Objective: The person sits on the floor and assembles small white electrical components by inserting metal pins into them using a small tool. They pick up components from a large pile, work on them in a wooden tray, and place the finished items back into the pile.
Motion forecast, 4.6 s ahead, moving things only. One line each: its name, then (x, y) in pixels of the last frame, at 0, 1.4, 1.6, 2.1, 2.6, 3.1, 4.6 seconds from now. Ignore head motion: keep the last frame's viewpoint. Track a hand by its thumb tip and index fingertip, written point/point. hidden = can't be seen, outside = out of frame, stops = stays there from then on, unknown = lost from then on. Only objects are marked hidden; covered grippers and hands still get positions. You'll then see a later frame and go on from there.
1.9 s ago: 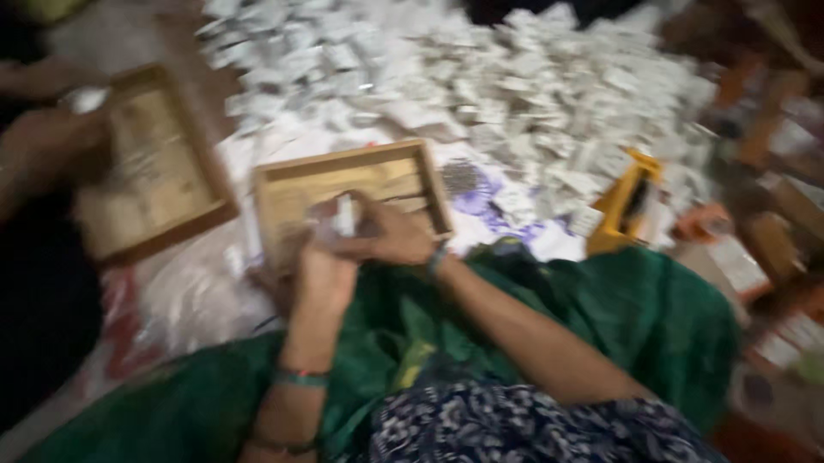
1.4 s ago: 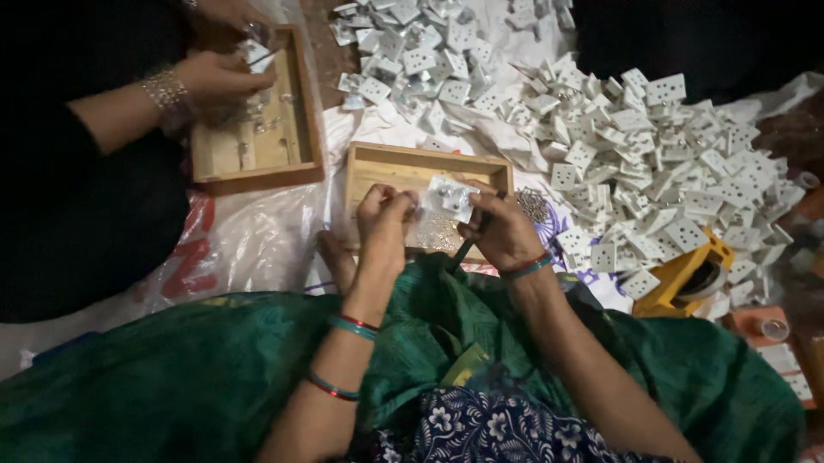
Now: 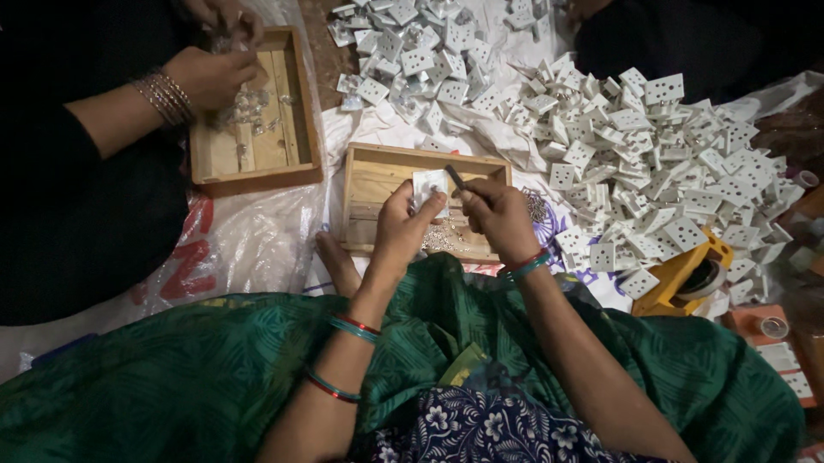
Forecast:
thin dark hand tool: (461, 186) (479, 213) (480, 211) (498, 215) (483, 192) hidden (486, 211)
white socket plate: (430, 192) (454, 187) (451, 196) (423, 175) (463, 185) (464, 191) (461, 203)
left hand: (441, 194)/(440, 187) (449, 207)/(434, 170) (465, 222)/(438, 181) (428, 192)/(418, 158) (449, 200)/(449, 178) (448, 206)/(451, 181) (442, 201)/(445, 190)
right hand: (463, 195)/(457, 196) (466, 196)/(457, 189) (461, 201)/(456, 186) (472, 193)/(466, 188) (457, 202)/(457, 198) (448, 204)/(464, 196) (465, 198)/(472, 214)

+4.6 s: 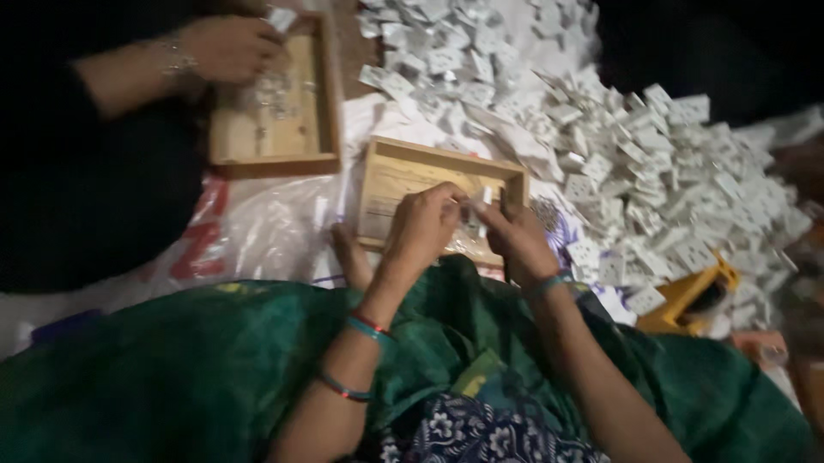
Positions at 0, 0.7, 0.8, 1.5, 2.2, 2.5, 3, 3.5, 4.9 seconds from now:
thin dark hand tool: (505, 219) (507, 218) (500, 207) (486, 205) (481, 192) (494, 211) hidden hidden (485, 211)
white socket plate: (479, 210) (481, 201) (481, 204) (457, 202) (454, 189) (466, 205) hidden hidden hidden
left hand: (460, 206)/(463, 195) (457, 208)/(462, 192) (454, 205)/(456, 197) (426, 189)/(432, 186) (473, 206)/(466, 196) (450, 210)/(441, 204) (448, 238)/(447, 237) (453, 196)/(443, 193) (424, 193)/(434, 197)
right hand: (484, 204)/(490, 222) (485, 198)/(490, 218) (480, 203)/(482, 221) (466, 209)/(463, 209) (470, 208)/(463, 201) (478, 211)/(475, 214) (416, 113)/(412, 98) (469, 203)/(464, 201) (462, 207)/(457, 196)

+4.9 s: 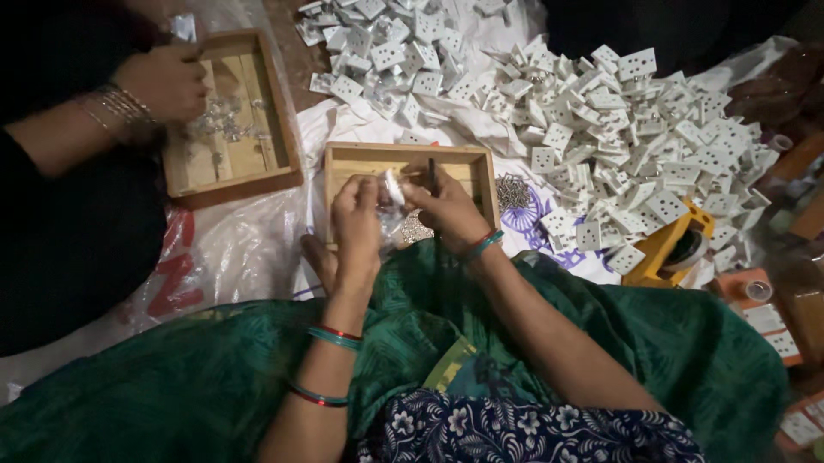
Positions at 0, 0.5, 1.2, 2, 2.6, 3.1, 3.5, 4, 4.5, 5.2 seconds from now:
thin dark hand tool: (434, 190) (439, 175) (425, 177) (438, 173) (472, 207) hidden hidden hidden hidden hidden
bunch of clear plastic pieces: (389, 225) (382, 230) (370, 200) (367, 219) (366, 231) (380, 222) (380, 198) (378, 211) outside hidden
left hand: (373, 182)/(385, 185) (371, 182)/(375, 202) (406, 205)/(389, 181) (370, 181)/(381, 180) (368, 180)/(383, 184) (373, 188)/(377, 180) (368, 180)/(377, 175) (341, 189)/(343, 180) (355, 153)/(351, 136) (258, 103)/(253, 82)
right hand: (409, 190)/(405, 180) (420, 184)/(414, 187) (409, 185)/(399, 185) (428, 172)/(416, 171) (496, 155)/(493, 164) (446, 180)/(445, 152) (391, 212)/(390, 186) (380, 221)/(374, 211) outside (389, 104)/(391, 85)

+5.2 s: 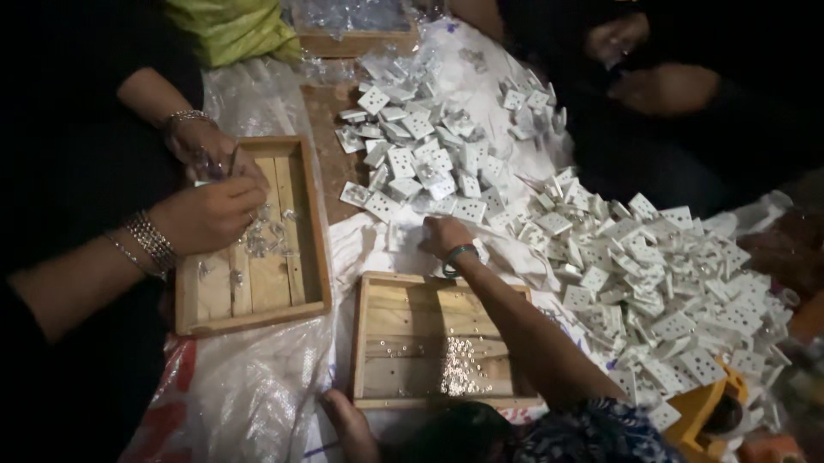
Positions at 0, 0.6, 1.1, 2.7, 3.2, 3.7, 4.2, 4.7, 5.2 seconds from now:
thin dark hand tool: hidden (464, 396) (504, 429) hidden hidden (530, 441) hidden hidden hidden
white socket plate: hidden (413, 363) (403, 371) (463, 369) (483, 378) (506, 388) (487, 391) (482, 376) (491, 348)
left hand: (300, 258)/(299, 234) (433, 380)/(421, 339) (389, 364)/(404, 340) (451, 363)/(451, 334) (507, 396)/(493, 358) (505, 417)/(499, 368) (475, 397)/(486, 375) (463, 378)/(464, 363) (496, 376)/(484, 359)
right hand: (418, 241)/(423, 222) (435, 346)/(432, 370) (485, 395)/(459, 390) (502, 376)/(489, 350) (524, 357)/(518, 342) (515, 386)/(521, 369) (486, 391)/(503, 373) (497, 372)/(492, 345) (501, 337)/(495, 319)

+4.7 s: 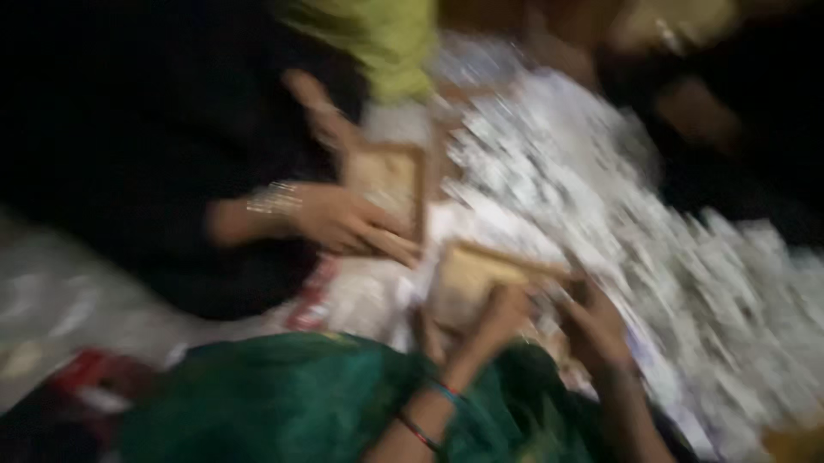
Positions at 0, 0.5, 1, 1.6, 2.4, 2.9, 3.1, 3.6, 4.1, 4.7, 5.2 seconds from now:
thin dark hand tool: hidden hidden (564, 321) hidden hidden hidden hidden (549, 318) (545, 319) (549, 301) hidden
white socket plate: (547, 302) (559, 289) (535, 299) (523, 298) hidden hidden hidden hidden hidden hidden hidden
left hand: (530, 298)/(532, 290) (556, 293)/(548, 286) (518, 283)/(519, 281) (514, 282)/(510, 278) (508, 304)/(502, 297) (504, 311)/(504, 308) (509, 291)/(508, 292) (507, 276)/(502, 279) (490, 276)/(496, 284) (515, 288)/(510, 271) (501, 285)/(506, 288)
right hand: (560, 299)/(559, 284) (572, 289)/(570, 278) (557, 291)/(550, 283) (518, 305)/(525, 292) (564, 297)/(562, 298) (513, 210)/(522, 199) (541, 277)/(548, 266) (521, 312)/(517, 291) (521, 312)/(511, 294) (515, 304)/(520, 282) (520, 314)/(523, 276)

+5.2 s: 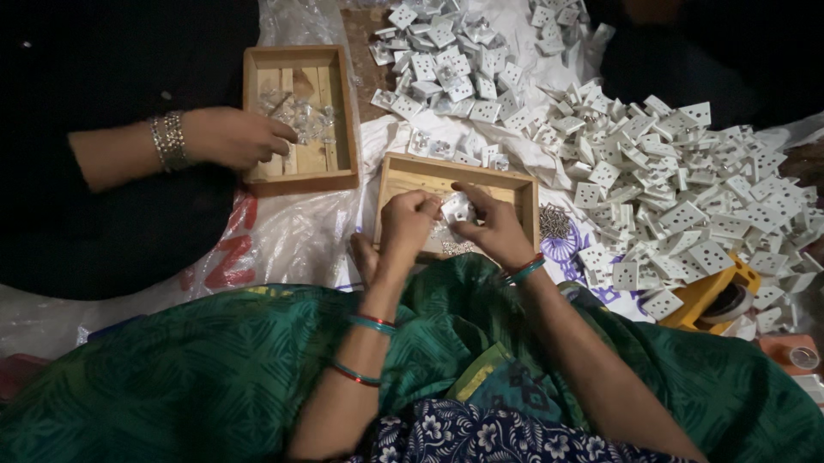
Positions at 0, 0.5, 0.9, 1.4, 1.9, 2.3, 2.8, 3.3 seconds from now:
white socket plate: (456, 208) (488, 210) (473, 203) (472, 212) (461, 203) hidden hidden hidden
left hand: (436, 200)/(442, 202) (475, 208)/(475, 208) (477, 196)/(459, 193) (457, 206)/(460, 201) (425, 199)/(432, 199) (412, 194)/(416, 193) (444, 187)/(446, 183) (466, 209)/(462, 198)
right hand: (458, 228)/(458, 187) (484, 215)/(489, 197) (482, 217)/(480, 197) (469, 219)/(470, 205) (470, 221)/(471, 197) (702, 148)/(713, 155) (477, 193)/(473, 189) (494, 186)/(497, 176)

